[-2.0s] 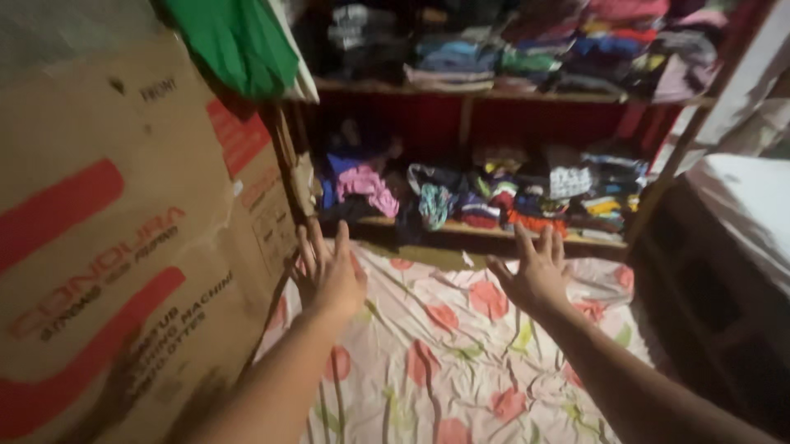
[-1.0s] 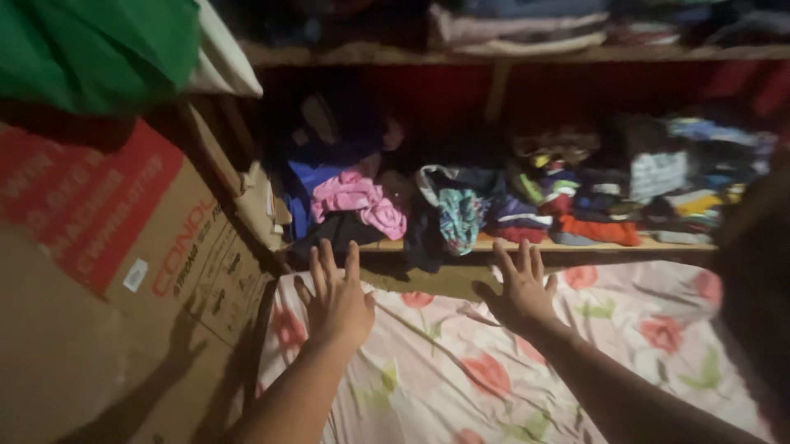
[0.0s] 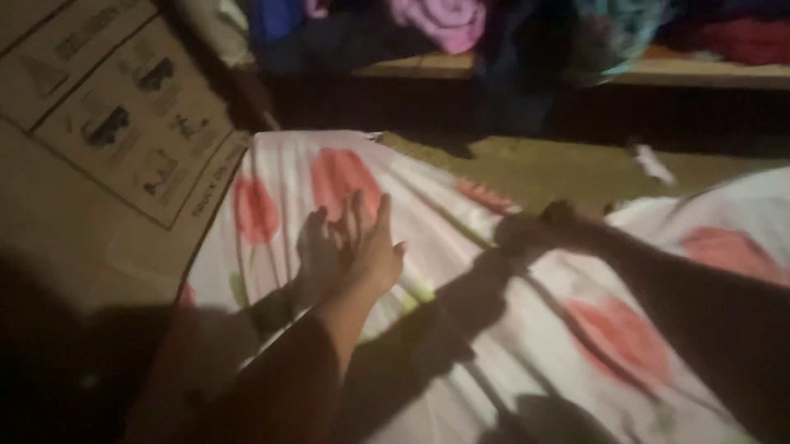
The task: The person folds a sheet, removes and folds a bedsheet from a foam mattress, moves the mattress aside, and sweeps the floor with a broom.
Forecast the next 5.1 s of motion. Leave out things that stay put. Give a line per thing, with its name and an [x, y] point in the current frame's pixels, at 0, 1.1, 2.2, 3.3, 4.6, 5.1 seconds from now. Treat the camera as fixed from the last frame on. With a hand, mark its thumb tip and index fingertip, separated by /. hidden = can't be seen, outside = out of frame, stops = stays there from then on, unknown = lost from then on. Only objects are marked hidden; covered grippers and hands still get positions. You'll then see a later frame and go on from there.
pink floral bedsheet: [457, 321] outside hidden hidden hidden hidden
left hand: [406, 244]/[384, 191] [403, 334]/[419, 286] unknown
right hand: [522, 233]/[534, 218] [544, 433]/[537, 409] unknown

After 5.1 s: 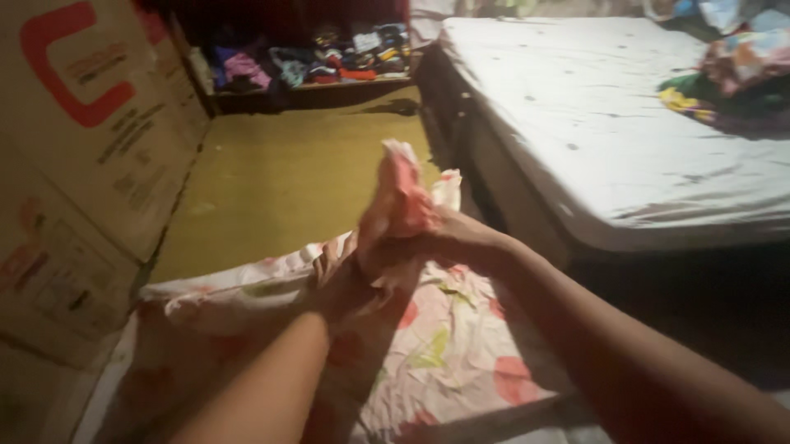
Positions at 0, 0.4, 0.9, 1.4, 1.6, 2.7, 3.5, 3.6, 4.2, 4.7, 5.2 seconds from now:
pink floral bedsheet: [377, 327] [476, 370] [501, 381] [424, 432] [400, 413] [409, 423] [461, 397] [471, 388] [502, 426] [462, 424] [442, 384]
left hand: [392, 278]/[386, 246] [504, 280]/[503, 273] [521, 267]/[531, 262] [411, 312]/[420, 309] [370, 294]/[382, 290] [405, 329]/[377, 309] [441, 385]/[455, 317] [405, 398]/[401, 323] [593, 282]/[568, 282] [495, 331]/[453, 286] [394, 319]/[388, 293]
right hand: [398, 254]/[393, 239] [569, 280]/[537, 247] [584, 363]/[567, 349] [411, 366]/[383, 335] [479, 351]/[455, 281] [436, 370]/[412, 315] [555, 330]/[540, 310] [582, 321]/[557, 302] [538, 361]/[526, 341] [522, 334]/[507, 316] [538, 320]/[518, 294]

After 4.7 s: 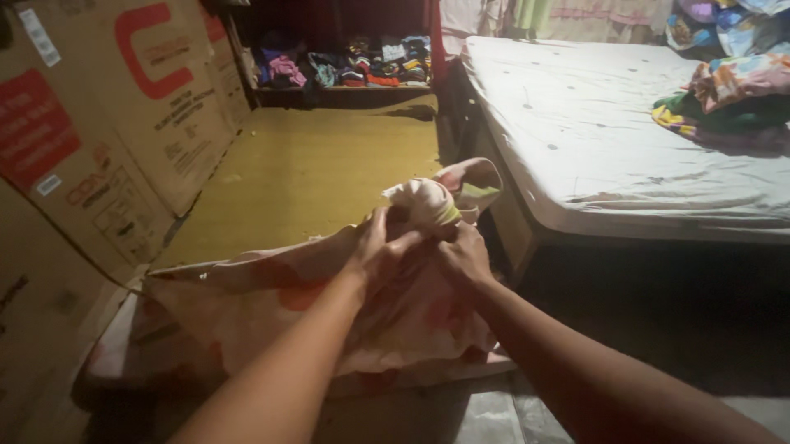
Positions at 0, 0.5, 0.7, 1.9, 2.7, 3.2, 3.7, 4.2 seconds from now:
pink floral bedsheet: [389, 302] [386, 286] [383, 274] [434, 192] [527, 160] [546, 152] [563, 146] [545, 155]
left hand: [418, 235]/[398, 209] [362, 246]/[361, 229] [351, 239]/[344, 231] [318, 217]/[312, 217] [490, 93]/[479, 113] [502, 98]/[490, 120] [541, 80]/[527, 98] [551, 81]/[536, 93]
right hand: [436, 238]/[432, 230] [444, 224]/[438, 210] [435, 213]/[424, 199] [479, 107]/[462, 92] [560, 88]/[548, 86] [570, 73]/[558, 66] [596, 65]/[584, 52] [581, 80]/[566, 73]

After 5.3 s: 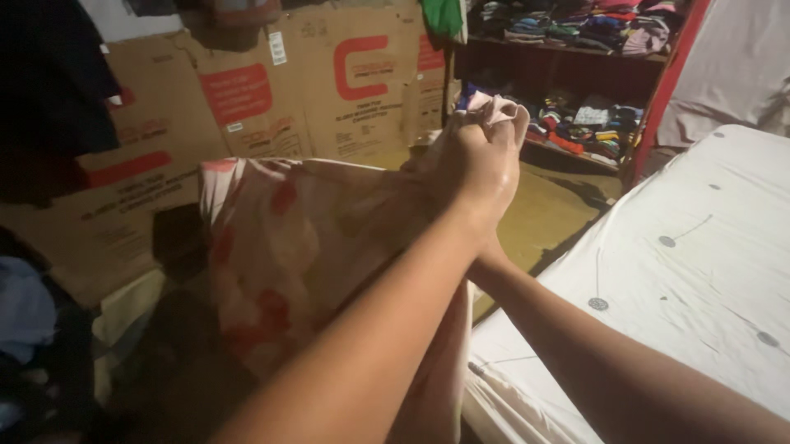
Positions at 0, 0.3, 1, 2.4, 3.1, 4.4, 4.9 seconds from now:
pink floral bedsheet: [346, 259] [362, 268] [367, 313] [377, 306] [499, 295] [565, 362] [599, 316]
left hand: [500, 120]/[495, 126] [433, 139]/[448, 161] [289, 283]/[293, 267] [343, 286]/[337, 292] [464, 264]/[445, 251] [581, 239]/[544, 196] [592, 240]/[549, 189]
right hand: [435, 219]/[433, 216] [460, 219]/[449, 204] [414, 250]/[416, 238] [442, 250]/[429, 250] [586, 161]/[579, 154] [629, 261]/[645, 257] [691, 300]/[696, 286]

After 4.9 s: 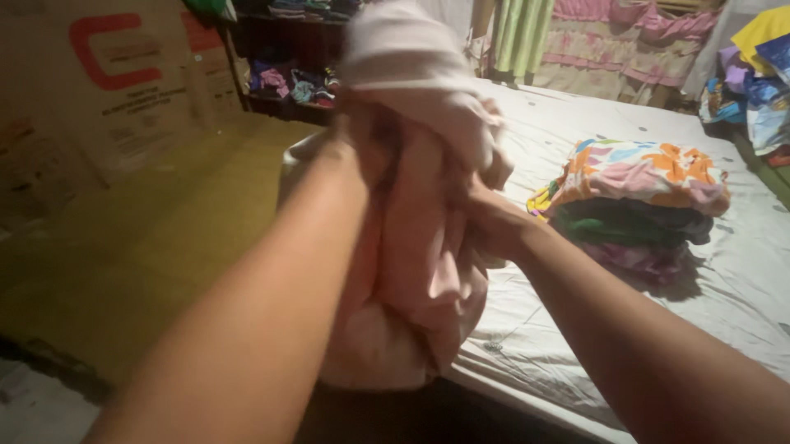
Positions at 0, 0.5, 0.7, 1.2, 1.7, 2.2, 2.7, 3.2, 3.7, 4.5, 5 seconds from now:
pink floral bedsheet: [407, 216] [416, 222] [405, 205] [405, 149] [425, 248] [378, 213] stops
left hand: [384, 162]/[346, 132] [380, 184]/[339, 149] [383, 204]/[342, 167] [390, 202]/[346, 166] [390, 229]/[345, 210] [327, 259]/[281, 236] [198, 288]/[144, 262] [106, 272]/[44, 248] [90, 227]/[42, 201] [53, 167]/[26, 139] [61, 168]/[40, 139]
right hand: [450, 183]/[457, 175] [439, 143]/[436, 132] [413, 137]/[405, 127] [471, 60]/[477, 39] [459, 206]/[467, 174] [427, 230]/[443, 190] [334, 230]/[354, 187] [283, 213]/[309, 173] [249, 187]/[276, 153] [184, 155]/[211, 126] [186, 165]/[212, 135]

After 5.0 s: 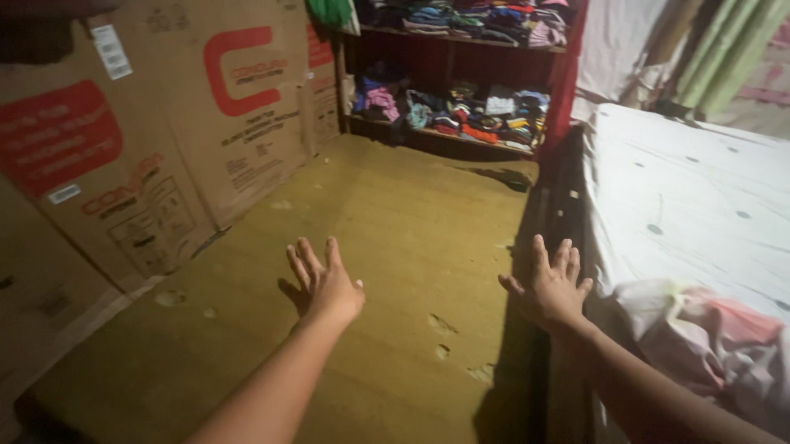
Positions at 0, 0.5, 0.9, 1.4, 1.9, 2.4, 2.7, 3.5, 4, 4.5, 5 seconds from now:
yellow foam mattress: [364, 290] [364, 290] [364, 290] [364, 290] [364, 290] [364, 290] [364, 290] [364, 290] [364, 290] [370, 325] [366, 306]
left hand: [353, 285]/[325, 237] [389, 291]/[364, 238] [393, 299]/[371, 242] [386, 294]/[368, 236] [374, 319]/[360, 258] [351, 371]/[347, 311] [358, 381]/[361, 329] [384, 387]/[387, 352] [389, 409]/[386, 377] [356, 421]/[375, 372] [369, 403]/[375, 338]
right hand: [503, 280]/[541, 236] [546, 307]/[594, 265] [559, 325]/[614, 284] [545, 317]/[591, 275] [524, 346]/[578, 297] [484, 415]/[528, 365] [477, 435]/[515, 392] [428, 435]/[438, 399] outside/[420, 400] [432, 410]/[425, 407] [464, 350]/[460, 346]

